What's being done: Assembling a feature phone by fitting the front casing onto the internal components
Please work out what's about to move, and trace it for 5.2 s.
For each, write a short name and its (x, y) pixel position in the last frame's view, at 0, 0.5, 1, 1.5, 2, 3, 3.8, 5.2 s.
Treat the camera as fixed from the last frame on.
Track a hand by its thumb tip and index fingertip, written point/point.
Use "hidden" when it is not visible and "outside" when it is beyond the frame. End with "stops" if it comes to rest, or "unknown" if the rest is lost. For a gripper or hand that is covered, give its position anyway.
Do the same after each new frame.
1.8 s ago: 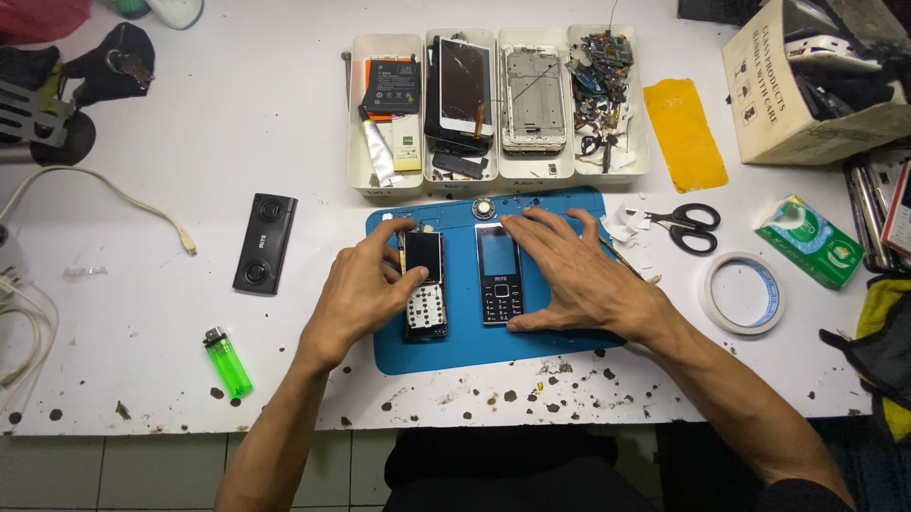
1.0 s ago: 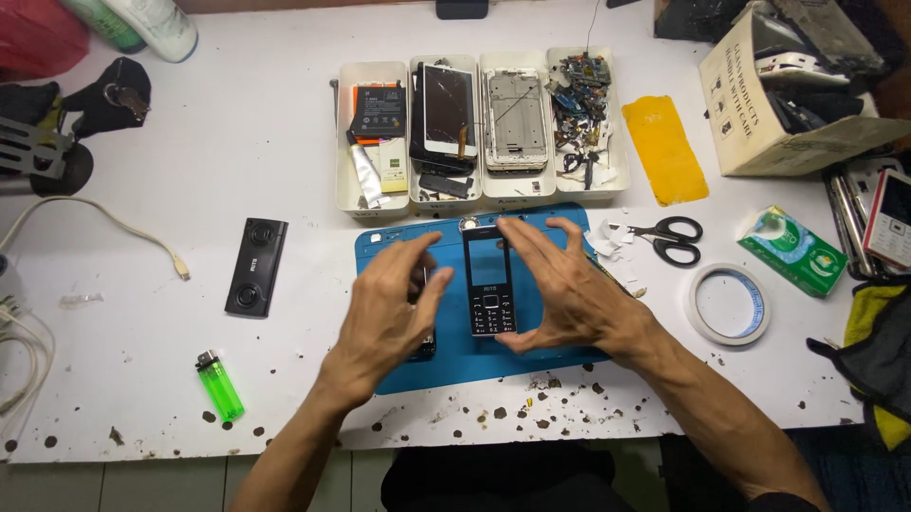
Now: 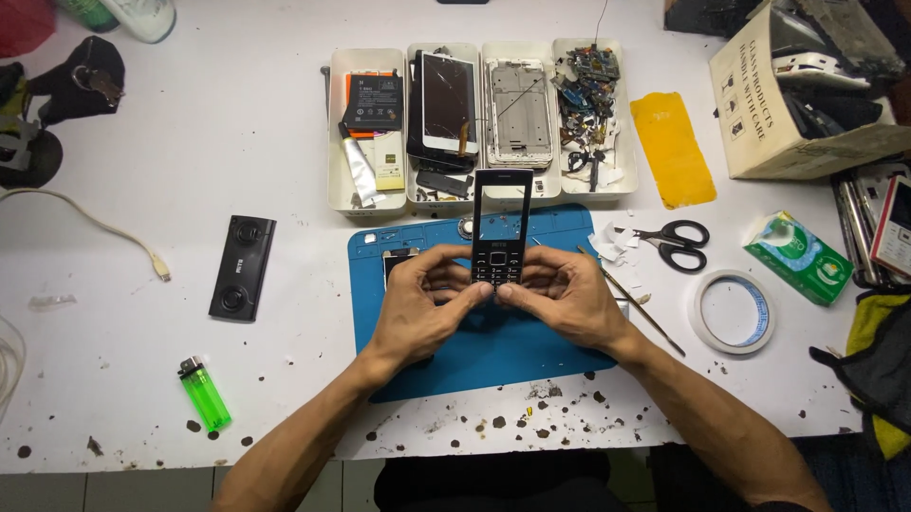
black phone front casing with keypad: (500, 233) (498, 235) (497, 232) (502, 229) (491, 239) (496, 248) (501, 255) (492, 251)
left hand: (490, 285)/(484, 249) (486, 287)/(488, 265) (472, 285)/(482, 260) (461, 256)/(470, 252) (467, 265)/(478, 241) (471, 271)/(482, 249) stops
right hand: (498, 290)/(498, 268) (503, 292)/(494, 262) (515, 289)/(499, 257) (519, 287)/(501, 258) (514, 295)/(494, 265) (532, 265)/(514, 259) (515, 277)/(518, 272) (523, 263)/(509, 269)

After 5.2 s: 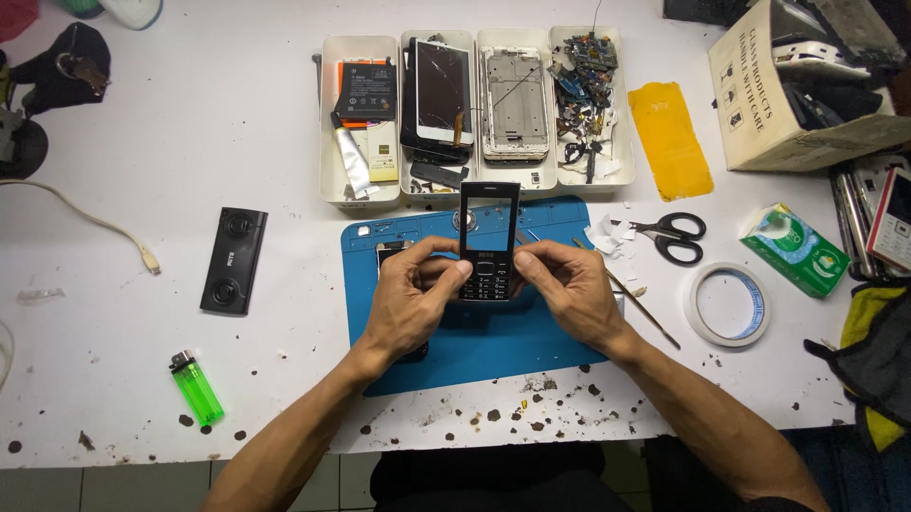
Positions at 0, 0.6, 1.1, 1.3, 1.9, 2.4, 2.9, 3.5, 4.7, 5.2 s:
black phone front casing with keypad: (487, 243) (492, 254) (487, 250) (494, 251) (493, 255) (488, 254) (492, 254) (494, 240) (494, 227) (493, 221)
left hand: (464, 267)/(473, 255) (471, 277)/(475, 271) (466, 270)/(471, 261) (474, 284)/(480, 259) (474, 285)/(478, 264) (470, 279)/(473, 268) (475, 283)/(480, 262) (466, 277)/(477, 242) (468, 278)/(477, 229) (466, 272)/(479, 254)
right hand: (519, 256)/(504, 262) (510, 272)/(510, 276) (502, 283)/(502, 273) (507, 279)/(512, 272) (506, 277)/(512, 279) (507, 279)/(504, 277) (511, 277)/(507, 277) (508, 279)/(505, 259) (509, 284)/(505, 258) (506, 281)/(494, 251)

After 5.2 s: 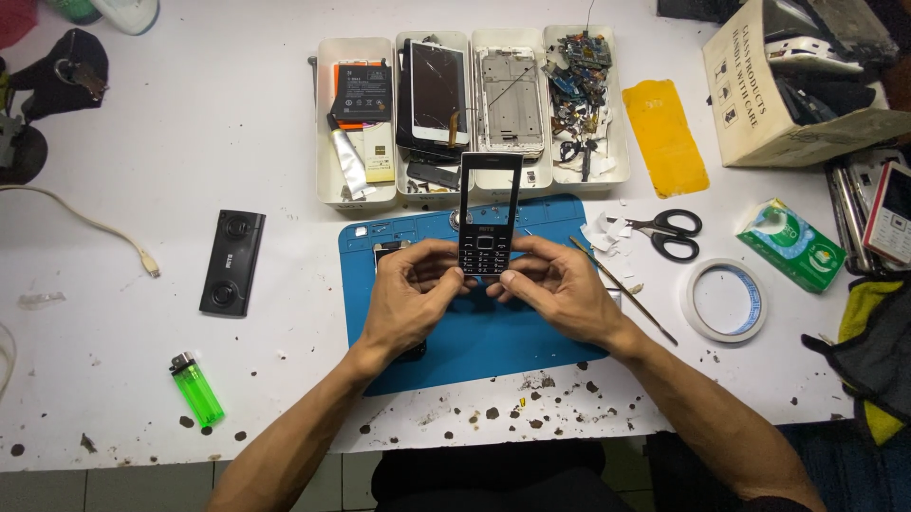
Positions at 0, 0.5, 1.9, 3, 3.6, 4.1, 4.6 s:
black phone front casing with keypad: (488, 219) (492, 223) (494, 237) (487, 230) (485, 233) (487, 235) (484, 241)
left hand: (462, 270)/(474, 252) (465, 277)/(475, 257) (472, 288)/(482, 270) (466, 294)/(484, 264) (472, 289)/(484, 271) (473, 283)/(485, 273) (473, 279)/(481, 284)
right hand: (502, 279)/(489, 250) (501, 275)/(485, 260) (483, 283)/(487, 282) (504, 286)/(492, 297) (505, 283)/(499, 302) (505, 280)/(502, 305) (500, 280)/(500, 310)

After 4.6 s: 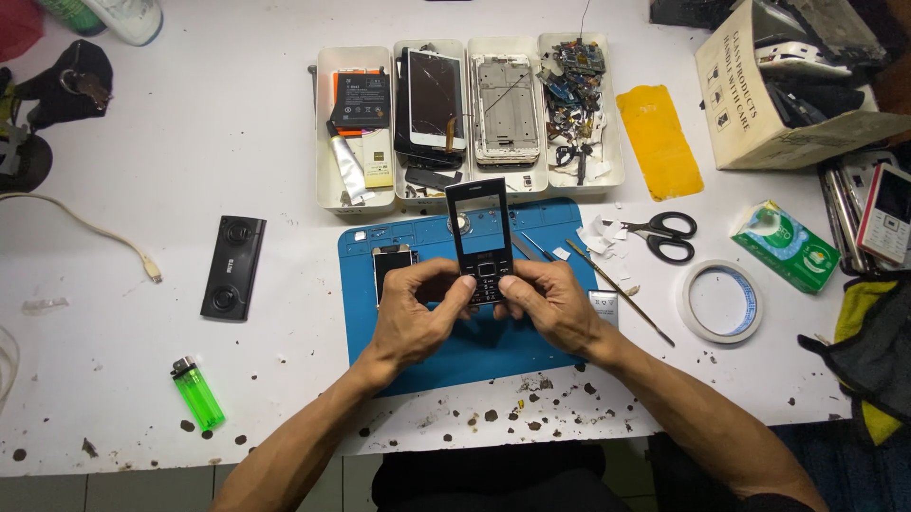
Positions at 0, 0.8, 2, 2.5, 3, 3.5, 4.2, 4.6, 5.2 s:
left hand: (471, 280)/(478, 285) (476, 281)/(485, 272) (486, 289)/(486, 255) (466, 286)/(480, 248) (472, 288)/(476, 243) (475, 288)/(477, 228) (471, 280)/(470, 226) (464, 281)/(466, 224) (461, 286)/(473, 234)
right hand: (497, 282)/(497, 311) (501, 276)/(504, 298) (489, 289)/(485, 270) (496, 285)/(482, 257) (493, 300)/(485, 268) (481, 286)/(478, 261) (484, 280)/(485, 257) (492, 278)/(491, 255) (498, 280)/(488, 262)

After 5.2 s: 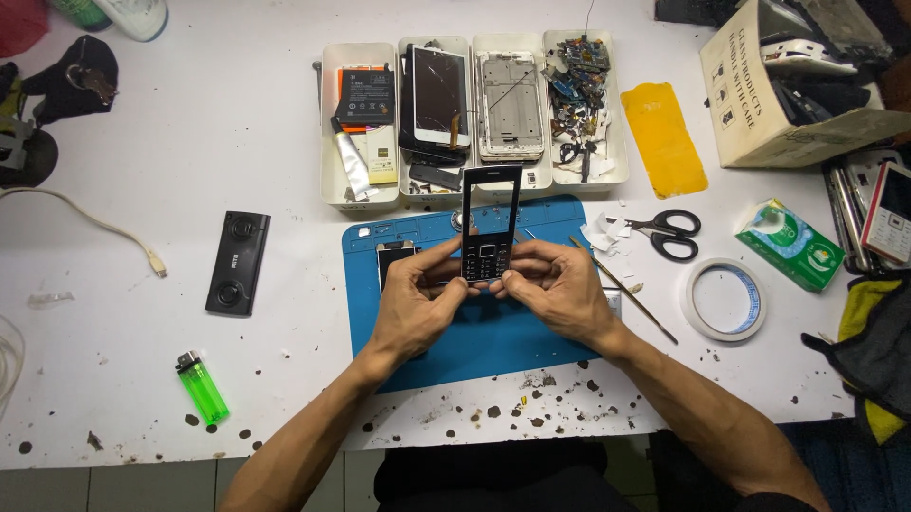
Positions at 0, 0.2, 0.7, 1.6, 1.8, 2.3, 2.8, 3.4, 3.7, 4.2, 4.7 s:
black phone front casing with keypad: (490, 228) (487, 228) (486, 231) (495, 255) (493, 250) (498, 246) (493, 244) (489, 239) (493, 233) (491, 238) (489, 258)
left hand: (464, 282)/(477, 230) (470, 279)/(483, 238) (475, 272)/(485, 254) (484, 275)/(491, 270) (484, 268)/(491, 262) (491, 286)/(492, 256) (489, 281)/(488, 253) (491, 282)/(491, 249) (467, 268)/(488, 241) (468, 274)/(462, 235) (469, 277)/(471, 258)
right hand: (501, 277)/(492, 258) (503, 276)/(491, 257) (498, 284)/(491, 271) (505, 274)/(501, 269) (505, 268)/(499, 257) (496, 286)/(498, 266) (494, 291)/(495, 261) (499, 279)/(498, 255) (511, 270)/(499, 249) (515, 285)/(528, 196) (487, 328)/(495, 191)

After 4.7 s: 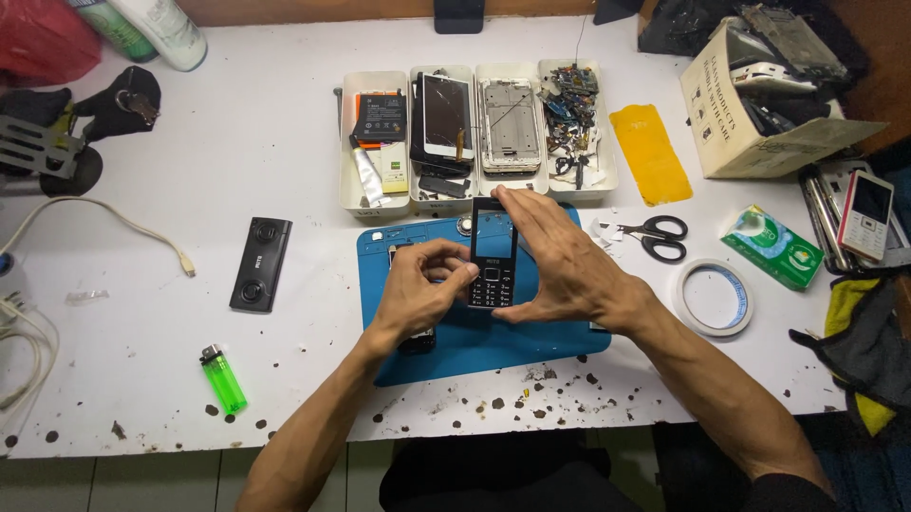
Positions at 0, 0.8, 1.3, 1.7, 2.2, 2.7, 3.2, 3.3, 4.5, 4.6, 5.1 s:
black phone front casing with keypad: (492, 253) (488, 288) (488, 294) (492, 318) stops
phone circuit board with screen: (420, 330) (420, 330) (420, 330) (403, 288) (392, 293) (382, 295) (370, 308) (367, 309) (484, 259) (484, 257) (485, 234)
black plastic phone inner frame: (417, 346) (417, 346) (417, 346) (417, 346) (417, 346) (417, 346) (417, 346) (417, 346) (404, 274) (406, 260) (439, 232)
left hand: (474, 269)/(476, 253) (357, 257)/(368, 261) (412, 329)/(396, 230) (403, 329)/(368, 252) (386, 313)/(363, 255) (380, 307)/(357, 257) (401, 316)/(387, 269) (405, 311)/(397, 275) (407, 273)/(394, 224) (405, 254)/(404, 220) (425, 222)/(436, 193)
right hand: (491, 316)/(498, 188) (500, 345)/(477, 231) (481, 342)/(471, 240) (409, 288)/(409, 244) (407, 294)/(402, 248) (406, 286)/(394, 245) (418, 289)/(404, 244) (422, 286)/(408, 240) (495, 251)/(492, 222) (496, 249)/(493, 220) (499, 236)/(498, 206)

